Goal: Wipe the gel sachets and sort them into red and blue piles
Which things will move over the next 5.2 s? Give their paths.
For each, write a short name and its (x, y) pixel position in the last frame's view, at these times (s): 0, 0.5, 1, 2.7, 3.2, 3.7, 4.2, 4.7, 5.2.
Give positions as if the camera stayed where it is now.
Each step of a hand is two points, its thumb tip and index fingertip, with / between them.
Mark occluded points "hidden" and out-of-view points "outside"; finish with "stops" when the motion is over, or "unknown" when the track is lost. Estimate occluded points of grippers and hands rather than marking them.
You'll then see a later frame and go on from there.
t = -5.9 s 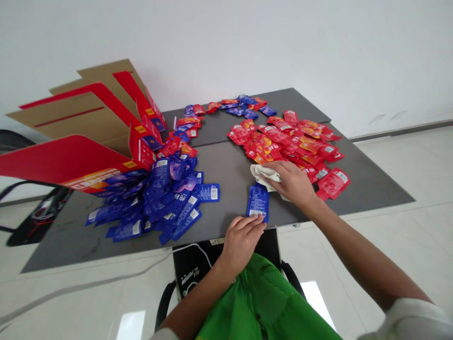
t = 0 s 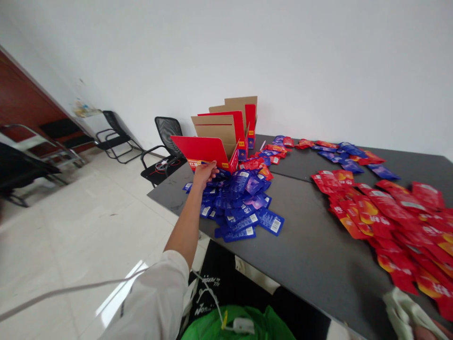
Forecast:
white cloth: hidden hidden outside hidden hidden hidden (417, 339) (416, 339) (333, 278)
blue gel sachet: (352, 166) (352, 166) (352, 166) (357, 170) (390, 147) (390, 244) (314, 259) (324, 266) (319, 261)
left hand: (219, 162)/(216, 168) (268, 199)/(253, 213) outside (359, 175)/(360, 169) (393, 145)/(384, 150) (408, 225)/(387, 234) (320, 263)/(309, 231) (327, 312)/(332, 287) (316, 322)/(330, 315)

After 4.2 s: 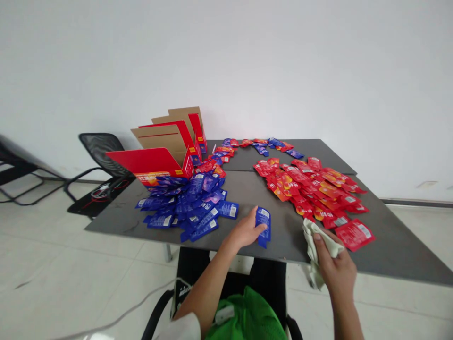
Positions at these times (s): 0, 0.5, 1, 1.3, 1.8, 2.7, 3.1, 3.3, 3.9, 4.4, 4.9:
white cloth: (317, 246) (316, 246) (272, 230) (265, 212) (263, 233) (266, 226) (279, 205) (300, 233) (310, 243) stops
left hand: (266, 226)/(257, 207) (273, 256)/(274, 238) (270, 268)/(277, 258) (271, 266)/(278, 259) (272, 264)/(278, 259) (271, 262)/(279, 258) (277, 262)/(278, 254) (282, 255)/(278, 233) (278, 241)/(271, 225) (265, 231)/(266, 223) (264, 227)/(260, 234)
right hand: (316, 236)/(320, 232) (315, 236)/(318, 231) (277, 233)/(273, 221) (266, 219)/(262, 208) (267, 238)/(261, 226) (265, 229)/(263, 219) (276, 205)/(278, 196) (296, 227)/(299, 218) (308, 233)/(312, 229) stops

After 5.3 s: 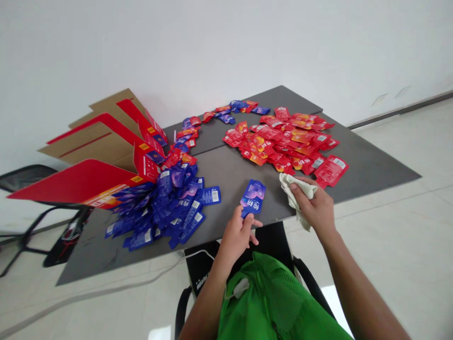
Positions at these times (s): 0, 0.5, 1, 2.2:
white cloth: (295, 194) (290, 191) (253, 187) (258, 211)
blue gel sachet: (253, 199) (260, 203) (261, 205) (260, 196)
left hand: (254, 212)/(251, 209) (275, 241)/(275, 227) (269, 234)/(274, 229) (271, 231)/(272, 233)
right hand: (292, 186)/(294, 180) (284, 188)/(285, 179) (254, 190)/(249, 181) (261, 215)/(253, 203)

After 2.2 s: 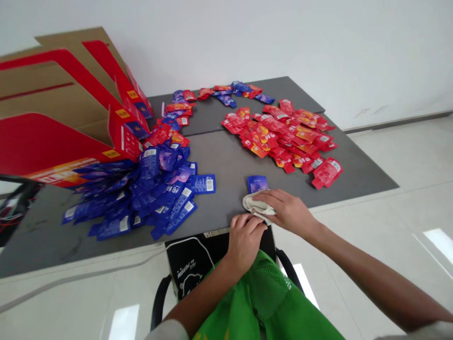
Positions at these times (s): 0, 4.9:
white cloth: (257, 205) (298, 191)
left hand: (266, 226)/(267, 228) (316, 245)/(305, 237)
right hand: (259, 209)/(252, 197) (296, 188)/(295, 179)

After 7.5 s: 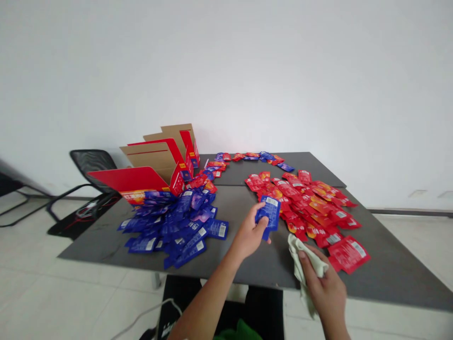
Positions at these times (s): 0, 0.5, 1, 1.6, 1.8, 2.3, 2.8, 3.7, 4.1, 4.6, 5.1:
white cloth: (303, 264) (304, 264) (303, 262) (249, 241) (250, 223) (250, 249) (252, 225) (278, 236) (301, 272) stops
blue gel sachet: (268, 215) (247, 244) (248, 247) (246, 243) (245, 240) (245, 237) (244, 240) (244, 243) (253, 249) (255, 232) (259, 250)
left hand: (268, 218)/(266, 206) (252, 254)/(255, 241) (266, 299)/(270, 278) (256, 291)/(263, 280) (253, 288)/(262, 280) (255, 289)/(263, 283) (255, 286)/(263, 281) (254, 251)/(255, 244) (261, 248)/(251, 228) (261, 233)/(262, 229) (247, 279)/(258, 269)
right hand: (301, 255)/(304, 248) (301, 251)/(308, 247) (297, 250)/(302, 246) (250, 251)/(245, 239) (250, 226)/(248, 217) (251, 258)/(247, 245) (251, 227)/(250, 215) (274, 234)/(277, 222) (296, 263)/(301, 256) (297, 261)/(302, 255) (298, 258)/(303, 252)

